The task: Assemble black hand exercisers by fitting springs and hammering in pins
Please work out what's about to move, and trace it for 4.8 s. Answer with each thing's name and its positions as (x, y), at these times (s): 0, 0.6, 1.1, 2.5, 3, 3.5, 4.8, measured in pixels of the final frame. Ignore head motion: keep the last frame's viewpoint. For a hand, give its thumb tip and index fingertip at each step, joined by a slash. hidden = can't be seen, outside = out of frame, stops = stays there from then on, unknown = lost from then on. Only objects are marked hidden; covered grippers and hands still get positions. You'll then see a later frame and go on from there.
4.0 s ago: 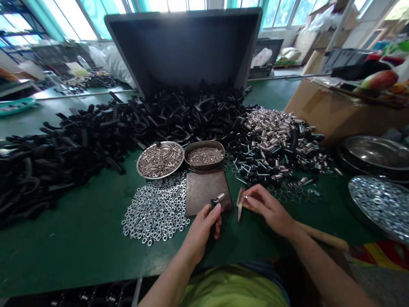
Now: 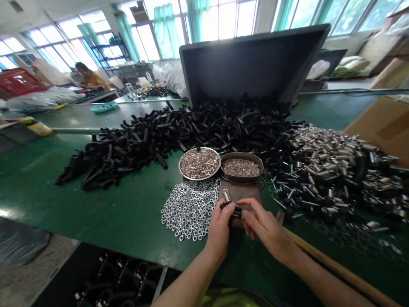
black exerciser handle with spring: (233, 211) (232, 208) (239, 215) (240, 215) (229, 201) (234, 218) (241, 216)
wooden-handled hammer: (323, 259) (323, 259) (323, 259) (323, 259) (323, 259) (323, 259) (297, 223)
adjusting screw with black knob: (244, 212) (236, 214) (241, 221) (242, 222) (234, 214) (226, 205) (243, 224)
left hand: (232, 203)/(233, 205) (242, 217)/(228, 202) (243, 227)/(236, 208) (245, 231)/(241, 202) (232, 202)/(227, 193) (223, 200)/(234, 203) (245, 232)/(239, 208)
right hand: (241, 214)/(236, 205) (227, 185)/(229, 192) (205, 160)/(204, 163) (242, 175)/(242, 175) (249, 173)/(248, 173) (240, 205)/(243, 208) (295, 226)/(280, 208)

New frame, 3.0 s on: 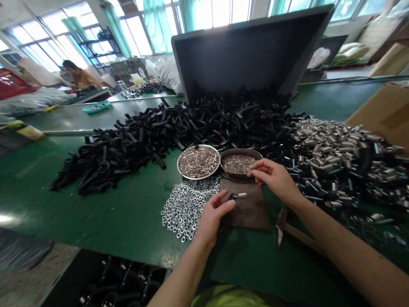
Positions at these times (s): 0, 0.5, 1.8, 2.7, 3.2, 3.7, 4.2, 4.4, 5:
black exerciser handle with spring: (231, 200) (236, 218) (243, 214) (241, 207) (260, 223) (259, 220) (249, 236) (255, 239) (251, 242)
wooden-handled hammer: (307, 241) (307, 241) (303, 221) (308, 238) (318, 244) (330, 252) (347, 262) stops
black hooked exerciser handle: hidden hidden hidden hidden hidden (158, 161) (225, 224) (233, 226) (233, 226)
adjusting screw with black knob: (237, 213) (228, 205) (246, 222) (247, 214) hidden hidden hidden hidden hidden
left hand: (235, 202)/(228, 191) (225, 200)/(236, 203) (248, 231)/(241, 206) (254, 222)/(238, 201) (194, 172)/(193, 165) (165, 165)/(155, 154) (252, 243)/(236, 221) (266, 253)/(243, 224) (258, 246)/(233, 196)
right hand: (251, 171)/(250, 170) (243, 204)/(246, 208) (302, 225)/(285, 206) (317, 253)/(306, 231) (256, 209)/(252, 205) (256, 209)/(255, 207) (255, 225)/(247, 226) (257, 231)/(250, 235) (253, 218)/(247, 227)

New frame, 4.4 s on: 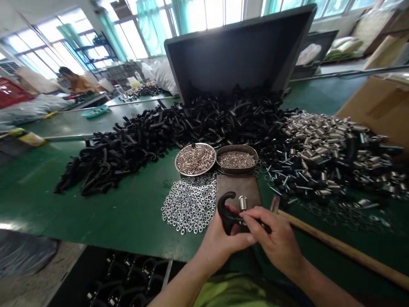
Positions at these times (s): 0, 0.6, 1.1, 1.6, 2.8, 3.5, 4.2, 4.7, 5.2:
black exerciser handle with spring: (246, 224) (244, 228) (248, 238) (242, 218) (240, 211) (240, 212) (241, 216) (240, 217) (228, 199)
wooden-handled hammer: (329, 242) (329, 242) (329, 242) (329, 242) (329, 242) (274, 214) (269, 189) (266, 206) (291, 210)
black hooked exerciser handle: (225, 213) (226, 213) (228, 218) (228, 196) (222, 204) (227, 193) (227, 197) (226, 199) (242, 209)
left hand: (254, 234)/(235, 212) (248, 230)/(226, 187) (247, 236)/(233, 196) (237, 201)/(231, 180) (206, 182)/(202, 182) (232, 192)/(232, 194) (227, 206)/(237, 199) (225, 210)/(231, 200) (241, 210)/(239, 201)
right hand: (246, 216)/(241, 220) (243, 205)/(239, 215) (239, 211)/(241, 214) (237, 192)/(243, 196) (236, 175)/(233, 177) (259, 193)/(256, 190) (265, 190)/(253, 179) (274, 212)/(255, 197) (270, 183)/(265, 183)

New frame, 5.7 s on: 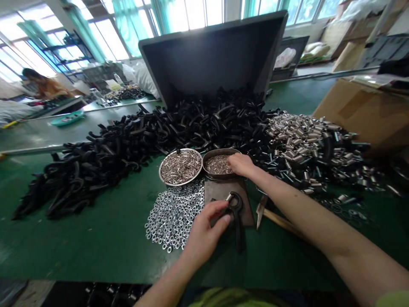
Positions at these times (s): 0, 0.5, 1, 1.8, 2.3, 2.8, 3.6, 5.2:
wooden-handled hammer: (284, 224) (284, 224) (284, 224) (284, 224) (365, 256) (317, 239) (265, 209) (317, 246)
left hand: (228, 215)/(229, 203) (221, 170)/(220, 169) (217, 175)/(214, 174) (234, 208)/(231, 211) (234, 207)/(229, 209) (225, 219)/(232, 206) (222, 222)/(229, 207) unknown
right hand: (226, 167)/(228, 164) (237, 168)/(233, 167) (234, 192)/(233, 193) (233, 194)/(232, 194) (268, 213)/(268, 208) (296, 231)/(291, 225) (266, 209)/(254, 194) (288, 207)/(278, 198)

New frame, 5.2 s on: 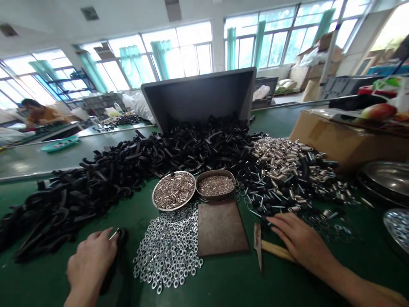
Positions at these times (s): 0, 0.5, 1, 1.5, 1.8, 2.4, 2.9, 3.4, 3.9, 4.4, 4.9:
black exerciser handle: hidden hidden (240, 238) (182, 244) (178, 243) (189, 241) (195, 229) (185, 237) (197, 260) (219, 273) (233, 264)
steel coil spring: hidden hidden hidden hidden (293, 198) (239, 241) (234, 241) (231, 246) (230, 252) (234, 240) (235, 242)
right hand: (277, 225)/(267, 217) (246, 150)/(241, 151) (256, 222)/(241, 228) (301, 209)/(290, 209) (293, 201)/(293, 198) (237, 244)/(237, 239) (231, 246)/(231, 240) (230, 251)/(229, 244) (225, 255)/(227, 252) (230, 245)/(229, 237) (232, 244)/(229, 240)

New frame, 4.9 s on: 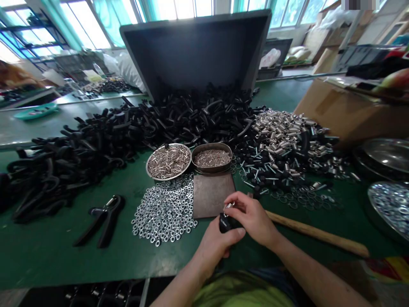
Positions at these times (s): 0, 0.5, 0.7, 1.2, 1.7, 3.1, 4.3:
black exerciser handle: (226, 225) (213, 213) (214, 214) (218, 216) (206, 220) (201, 211) (210, 206)
steel coil spring: (229, 207) (221, 202) (219, 197) (211, 196) (203, 196) (195, 193) (213, 192)
left hand: (243, 230)/(235, 226) (224, 215)/(222, 214) (216, 199)/(225, 212) (228, 212)/(228, 221) (200, 197)/(211, 209) (201, 199)/(204, 202) (217, 215)/(207, 197)
right hand: (226, 209)/(224, 206) (241, 177)/(241, 181) (230, 189)/(229, 194) (225, 197)/(224, 203) (248, 150)/(242, 146) (213, 211)/(208, 201) (178, 160)/(179, 161)

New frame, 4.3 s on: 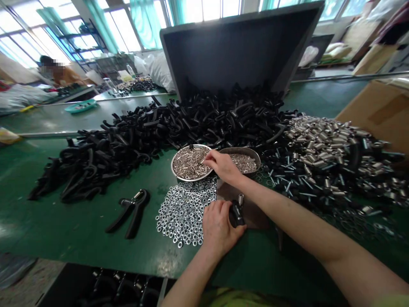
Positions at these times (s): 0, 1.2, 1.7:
right hand: (206, 162)/(206, 164) (271, 184)/(272, 188) (263, 174)/(261, 175)

